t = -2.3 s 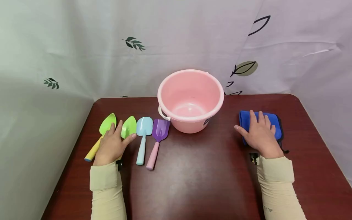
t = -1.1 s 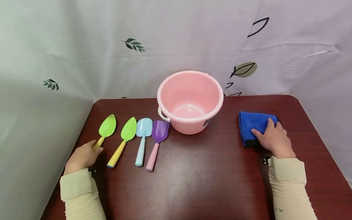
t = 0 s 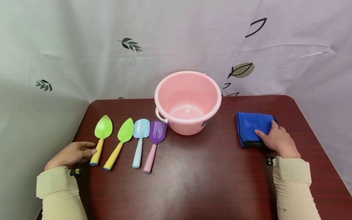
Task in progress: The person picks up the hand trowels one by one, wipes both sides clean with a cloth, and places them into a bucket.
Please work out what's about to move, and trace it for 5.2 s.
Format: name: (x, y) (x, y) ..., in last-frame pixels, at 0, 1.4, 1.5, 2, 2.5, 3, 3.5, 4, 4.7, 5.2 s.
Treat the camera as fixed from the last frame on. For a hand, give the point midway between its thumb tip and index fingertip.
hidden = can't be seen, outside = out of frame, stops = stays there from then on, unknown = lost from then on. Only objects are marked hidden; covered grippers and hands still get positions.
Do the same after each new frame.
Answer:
wide green trowel with yellow handle: (101, 140) (102, 138) (103, 138) (105, 137) (96, 135) (98, 136) (112, 142) (126, 147) (153, 149) (168, 151)
blue cloth with black trim: (257, 129) (260, 130) (260, 131) (262, 128) (267, 124) (271, 119) (265, 120) (256, 121) (239, 127) (234, 133)
left hand: (90, 149) (91, 153) (91, 152) (94, 150) (86, 149) (86, 149) (100, 155) (112, 159) (138, 160) (152, 160)
right hand: (266, 126) (273, 129) (272, 129) (274, 127) (280, 121) (280, 121) (273, 123) (264, 124) (248, 131) (243, 140)

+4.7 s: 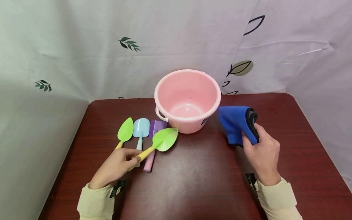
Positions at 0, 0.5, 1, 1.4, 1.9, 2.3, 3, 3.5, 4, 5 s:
wide green trowel with yellow handle: (153, 148) (167, 150) (180, 149) (184, 150) (188, 152) (185, 154) (170, 151) (169, 149) (173, 150) (183, 148)
blue cloth with black trim: (238, 125) (233, 131) (218, 139) (209, 141) (198, 143) (198, 145) (195, 148) (197, 147) (201, 148) (214, 144)
left hand: (138, 159) (152, 159) (166, 157) (170, 156) (173, 156) (175, 156) (173, 156) (172, 151) (172, 151) (165, 148)
right hand: (248, 129) (242, 138) (226, 142) (213, 144) (195, 150) (189, 153) (182, 159) (188, 154) (192, 155) (210, 146)

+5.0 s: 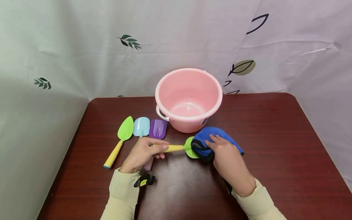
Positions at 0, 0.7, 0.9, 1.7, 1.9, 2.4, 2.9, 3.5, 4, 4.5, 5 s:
wide green trowel with yellow handle: (183, 147) (180, 143) (182, 145) (170, 148) (171, 149) (173, 149) (176, 150) (183, 148) (183, 146) (182, 144) (182, 141)
blue cloth with black trim: (215, 144) (220, 134) (217, 136) (198, 149) (196, 149) (200, 149) (205, 147) (213, 144) (216, 142) (217, 139) (223, 134)
left hand: (166, 148) (161, 145) (163, 146) (169, 148) (171, 148) (171, 150) (170, 150) (168, 148) (165, 147) (163, 145) (162, 142)
right hand: (211, 146) (228, 137) (221, 139) (193, 155) (187, 159) (191, 159) (196, 156) (205, 150) (213, 146) (223, 141) (230, 136)

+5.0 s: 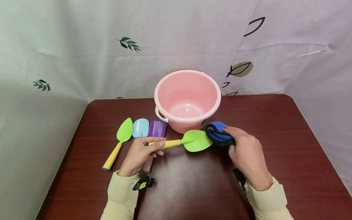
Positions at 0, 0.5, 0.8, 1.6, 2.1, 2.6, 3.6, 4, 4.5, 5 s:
wide green trowel with yellow handle: (181, 142) (183, 138) (184, 137) (188, 141) (190, 144) (185, 146) (176, 148) (182, 146) (190, 141) (187, 139)
blue cloth with black trim: (222, 134) (221, 133) (219, 132) (217, 133) (213, 136) (212, 140) (205, 147) (208, 144) (212, 140) (219, 134)
left hand: (161, 143) (163, 141) (165, 140) (171, 145) (172, 147) (174, 148) (177, 149) (176, 149) (171, 147) (168, 145)
right hand: (229, 136) (228, 136) (229, 135) (225, 136) (219, 140) (214, 146) (201, 155) (206, 149) (215, 143) (226, 136)

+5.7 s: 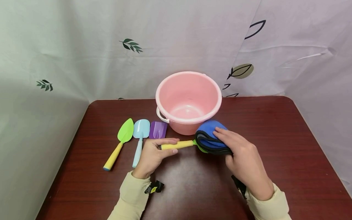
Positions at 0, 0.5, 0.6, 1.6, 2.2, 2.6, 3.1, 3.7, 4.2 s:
wide green trowel with yellow handle: (193, 143) (185, 145) (184, 146) (180, 147) (186, 145) (191, 143) (186, 141) (182, 140) (174, 138)
blue cloth with black trim: (215, 137) (211, 142) (210, 143) (206, 146) (210, 143) (211, 141) (215, 139) (223, 136) (223, 136)
left hand: (175, 148) (176, 149) (176, 149) (178, 150) (176, 150) (173, 149) (167, 147) (161, 145) (150, 141)
right hand: (222, 142) (213, 147) (211, 148) (203, 155) (210, 149) (214, 146) (219, 143) (228, 139) (229, 139)

